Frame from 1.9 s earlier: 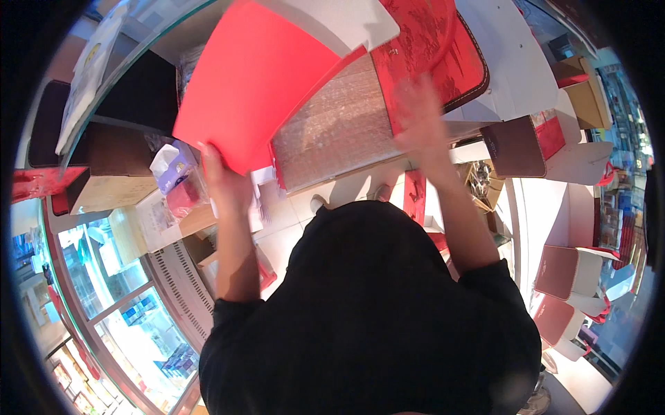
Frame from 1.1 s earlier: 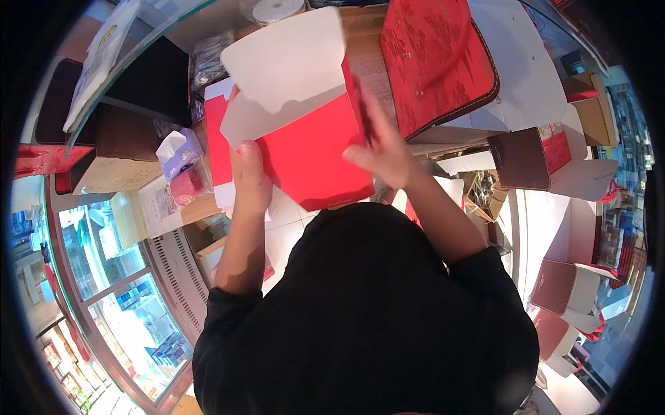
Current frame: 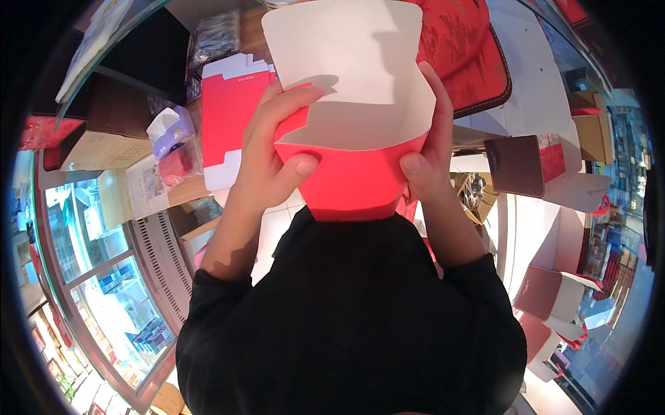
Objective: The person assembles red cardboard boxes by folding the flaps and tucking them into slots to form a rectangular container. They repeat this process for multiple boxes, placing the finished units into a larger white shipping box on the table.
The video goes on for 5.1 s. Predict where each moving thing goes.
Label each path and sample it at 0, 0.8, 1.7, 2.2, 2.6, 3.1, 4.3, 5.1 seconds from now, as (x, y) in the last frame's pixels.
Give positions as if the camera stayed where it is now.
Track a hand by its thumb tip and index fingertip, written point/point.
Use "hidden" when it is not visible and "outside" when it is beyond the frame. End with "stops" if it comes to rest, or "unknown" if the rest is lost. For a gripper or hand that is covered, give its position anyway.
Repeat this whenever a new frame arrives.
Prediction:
red cardboard gift box: (351, 140) (342, 138) (337, 157) (338, 163) (342, 150) (338, 87) (331, 111) (333, 95)
left hand: (324, 166)/(310, 93) (300, 151)/(296, 106) (300, 113)/(307, 104) (314, 121)/(323, 101) (326, 104)/(333, 80) (362, 132)/(318, 47) (348, 155)/(321, 75) (350, 129)/(316, 69)
right hand: (394, 160)/(421, 64) (369, 156)/(380, 96) (368, 113)/(371, 107) (361, 115)/(356, 100) (360, 109)/(343, 82) (362, 67)/(365, 44) (350, 93)/(349, 49) (339, 115)/(342, 58)

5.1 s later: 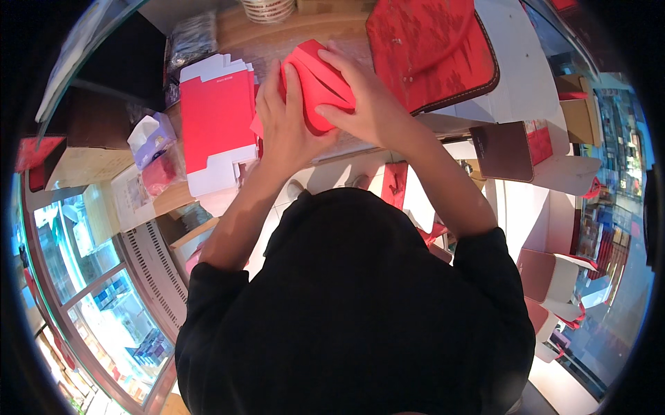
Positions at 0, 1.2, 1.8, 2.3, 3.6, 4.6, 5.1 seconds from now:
left hand: (334, 124)/(295, 64) (305, 101)/(299, 75) (315, 107)/(300, 76) (310, 101)/(292, 70) (341, 127)/(291, 79) (342, 131)/(302, 81) (339, 136)/(304, 81)
right hand: (321, 111)/(322, 52) (350, 95)/(343, 74) (354, 93)/(355, 82) (353, 90)/(352, 78) (332, 91)/(332, 58) (327, 87)/(325, 58) (330, 91)/(326, 56)

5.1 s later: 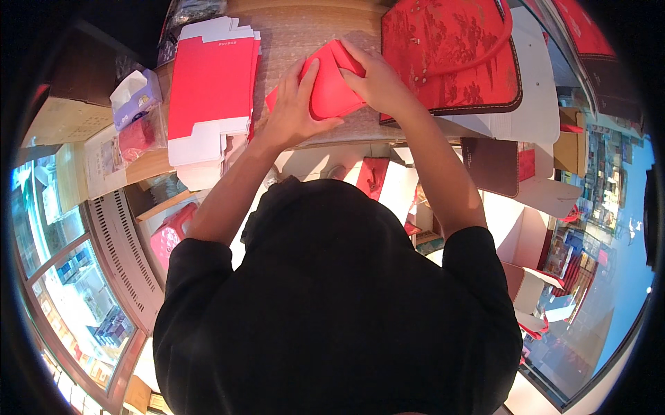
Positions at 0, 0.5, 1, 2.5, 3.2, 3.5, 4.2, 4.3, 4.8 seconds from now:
red cardboard gift box: (325, 83) (322, 83) (321, 76) (325, 72) (324, 70) (326, 69) stops
left hand: (339, 122)/(317, 59) (336, 121)/(316, 62) (337, 111)/(307, 56) (307, 81)/(308, 40) (312, 90)/(332, 58) (312, 89)/(331, 58) (340, 70)/(354, 44) (336, 71)/(353, 47) (328, 68)/(356, 62)
right hand: (341, 74)/(344, 39) (339, 67)/(340, 42) (320, 84)/(327, 43) (343, 110)/(358, 68) (352, 109)/(361, 73) (364, 97)/(381, 70) (353, 92)/(353, 75) (354, 89)/(354, 76) (349, 81)/(357, 71)

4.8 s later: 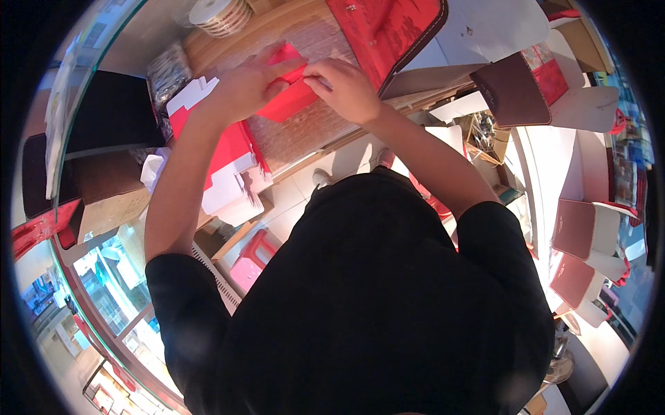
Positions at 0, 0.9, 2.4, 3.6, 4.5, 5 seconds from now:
red cardboard gift box: (285, 85) (290, 88) (280, 93) stops
left hand: (282, 83)/(303, 64) (289, 84)/(299, 58) (285, 82)/(300, 58) (282, 85)/(301, 68) (293, 94)/(295, 51) (292, 89)/(290, 49)
right hand: (308, 83)/(310, 70) (308, 72)/(309, 66) (305, 85)/(302, 77) (306, 83)/(302, 75) (292, 106)/(297, 57) (281, 107)/(283, 69)

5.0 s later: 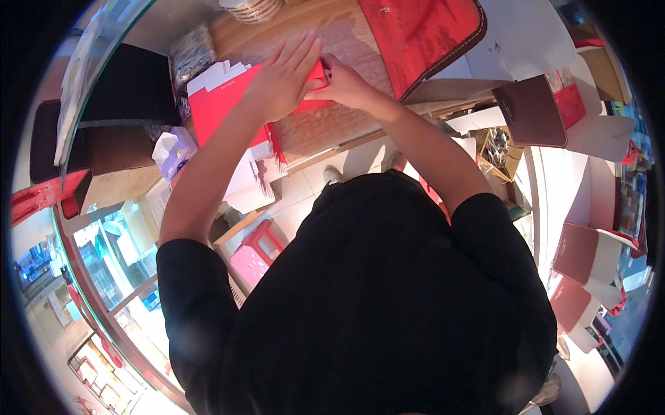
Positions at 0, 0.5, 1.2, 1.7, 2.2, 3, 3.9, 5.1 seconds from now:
red cardboard gift box: (303, 87) (306, 80) (317, 84) (439, 118) (520, 121) (552, 96) (488, 7) (422, 21)
left hand: (320, 82)/(323, 42) (308, 86)/(300, 46) (256, 52)/(264, 25) (345, 163)/(322, 16) (510, 163)/(466, 36) (520, 122)/(539, 46) (462, 30)/(474, 3) (423, 27)/(437, 2)
right hand: (306, 99)/(311, 61) (315, 87)/(305, 48) (343, 104)/(341, 40) (497, 173)/(524, 114) (528, 159)/(569, 145) (564, 104)/(555, 52) outside (437, 49)/(411, 4)

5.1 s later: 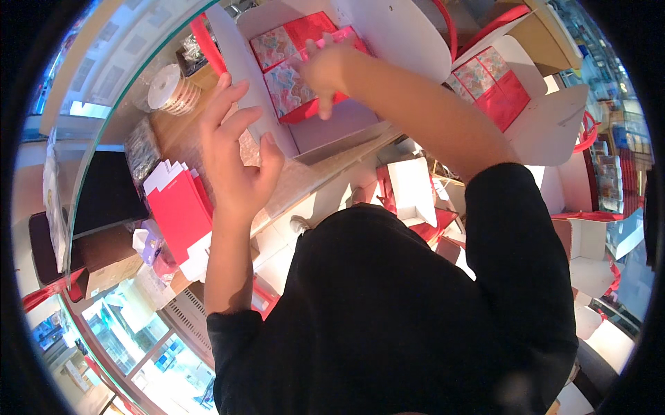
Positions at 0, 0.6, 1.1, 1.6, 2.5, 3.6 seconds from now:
red cardboard gift box: (315, 77) (325, 81) (325, 83) (324, 88) (323, 76) (320, 77)
left hand: (263, 134)/(258, 110) (309, 153)/(311, 123) (350, 144)/(356, 128) (354, 142)/(358, 128) (352, 154)/(355, 138) (165, 227)/(152, 235)
right hand: (330, 107)/(299, 65) (339, 101)/(311, 62) (349, 64)/(353, 46) (325, 101)/(315, 78) (317, 134)/(312, 118) (307, 227)/(303, 212)

